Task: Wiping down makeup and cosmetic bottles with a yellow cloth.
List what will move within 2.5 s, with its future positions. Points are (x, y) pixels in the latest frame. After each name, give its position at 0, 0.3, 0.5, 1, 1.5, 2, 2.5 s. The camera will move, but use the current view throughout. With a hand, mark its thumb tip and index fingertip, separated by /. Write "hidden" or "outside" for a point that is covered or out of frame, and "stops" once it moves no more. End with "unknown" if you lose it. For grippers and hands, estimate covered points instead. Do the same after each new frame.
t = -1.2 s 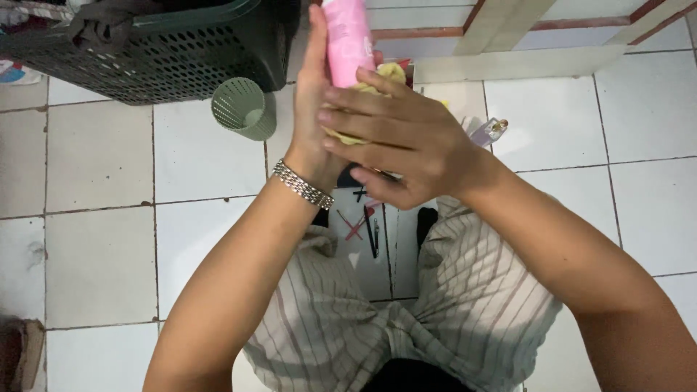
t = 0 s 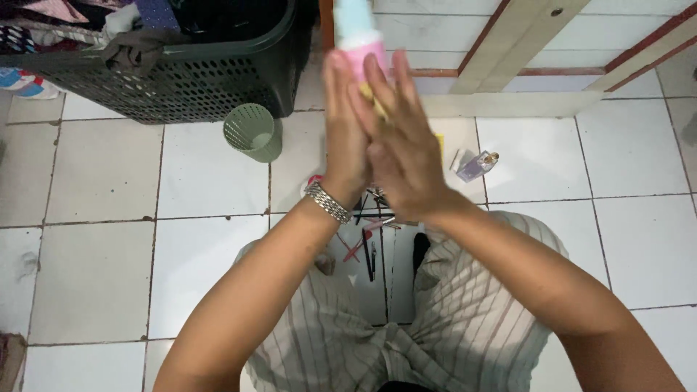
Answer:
pink spray bottle with light blue top: (364, 63) (392, 77) (353, 53) (415, 82) (446, 109) (333, 49) (419, 90)
yellow cloth: (376, 102) (379, 87) (381, 78) (375, 84) (370, 90) (353, 102) (442, 40)
left hand: (367, 90)/(340, 48) (358, 59)/(368, 30) (323, 52)/(342, 36) (426, 96)/(406, 48) (459, 137)/(456, 72) (308, 50)/(333, 37) (426, 94)/(406, 51)
right hand: (380, 136)/(374, 72) (437, 73)/(382, 68) (391, 95)/(386, 58) (411, 76)/(372, 76) (396, 65)/(356, 92) (365, 121)/(345, 79) (457, 33)/outside

